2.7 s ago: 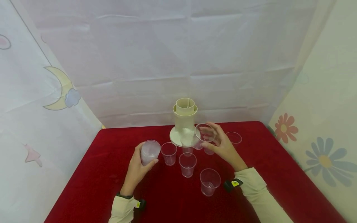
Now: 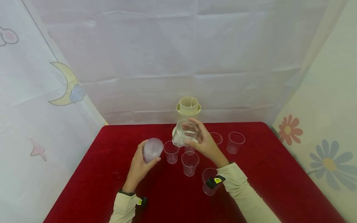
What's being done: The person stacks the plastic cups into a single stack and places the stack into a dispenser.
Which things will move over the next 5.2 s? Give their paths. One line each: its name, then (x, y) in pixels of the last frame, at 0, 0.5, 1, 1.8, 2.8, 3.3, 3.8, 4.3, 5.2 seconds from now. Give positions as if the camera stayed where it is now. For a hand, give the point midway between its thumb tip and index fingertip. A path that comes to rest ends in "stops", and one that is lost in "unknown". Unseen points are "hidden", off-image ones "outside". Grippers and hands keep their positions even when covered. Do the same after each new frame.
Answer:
clear plastic cup: (184, 133) (178, 133) (173, 132) (162, 135) (155, 146) (155, 149) hidden hidden hidden
right hand: (190, 130) (183, 130) (178, 130) (166, 133) (160, 143) (160, 144) (166, 141) (170, 140) (184, 137)

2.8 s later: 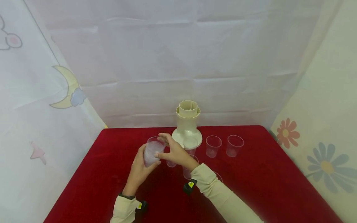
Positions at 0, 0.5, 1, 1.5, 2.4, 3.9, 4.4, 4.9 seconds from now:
right hand: (160, 145) (161, 146) (166, 144) (170, 142) (184, 139) (197, 141) (201, 143) (205, 148)

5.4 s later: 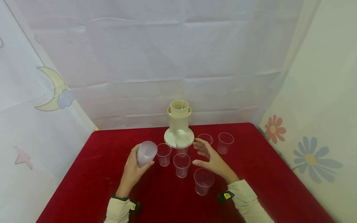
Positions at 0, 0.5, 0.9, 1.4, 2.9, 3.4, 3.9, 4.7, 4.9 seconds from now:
clear plastic cup: (203, 181) (203, 181) (203, 181) (203, 181) (203, 182) (205, 171) (205, 163) (199, 146) (196, 143)
right hand: (198, 151) (201, 155) (204, 160) (206, 167) (204, 178) (207, 169) (208, 161) (201, 144) (199, 142)

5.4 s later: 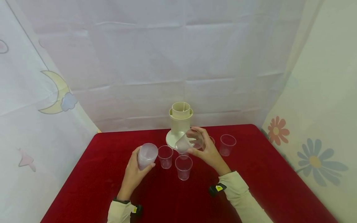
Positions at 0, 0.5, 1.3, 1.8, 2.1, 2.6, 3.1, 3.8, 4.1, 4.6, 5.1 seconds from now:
clear plastic cup: (190, 142) (183, 139) (175, 139) (171, 138) (169, 138) (164, 139) (160, 141) (155, 145) (154, 146) (149, 152) (149, 153)
right hand: (193, 139) (186, 136) (179, 136) (175, 136) (172, 136) (167, 137) (162, 139) (157, 144) (156, 145) stops

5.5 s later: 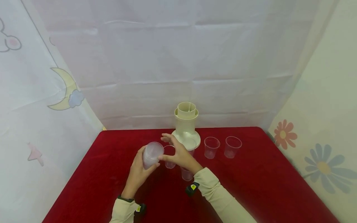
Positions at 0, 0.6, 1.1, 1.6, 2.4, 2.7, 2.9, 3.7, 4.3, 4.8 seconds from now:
right hand: (164, 147) (169, 146) (173, 146) (178, 147) (184, 151) (185, 153) (186, 154) (190, 158) (191, 161) (191, 163)

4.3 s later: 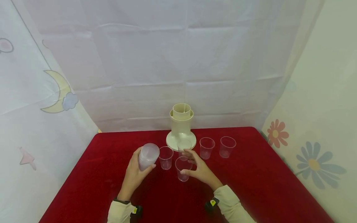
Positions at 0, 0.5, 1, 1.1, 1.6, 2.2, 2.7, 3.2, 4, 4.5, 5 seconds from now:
clear plastic cup: (184, 168) (183, 168) (184, 168) (183, 168) (184, 167) (184, 164) (184, 159) (183, 156) (179, 150) (177, 145) (172, 141)
right hand: (186, 161) (186, 163) (185, 165) (185, 165) (185, 163) (186, 161) (186, 156) (184, 153) (182, 146) (180, 142) (175, 139)

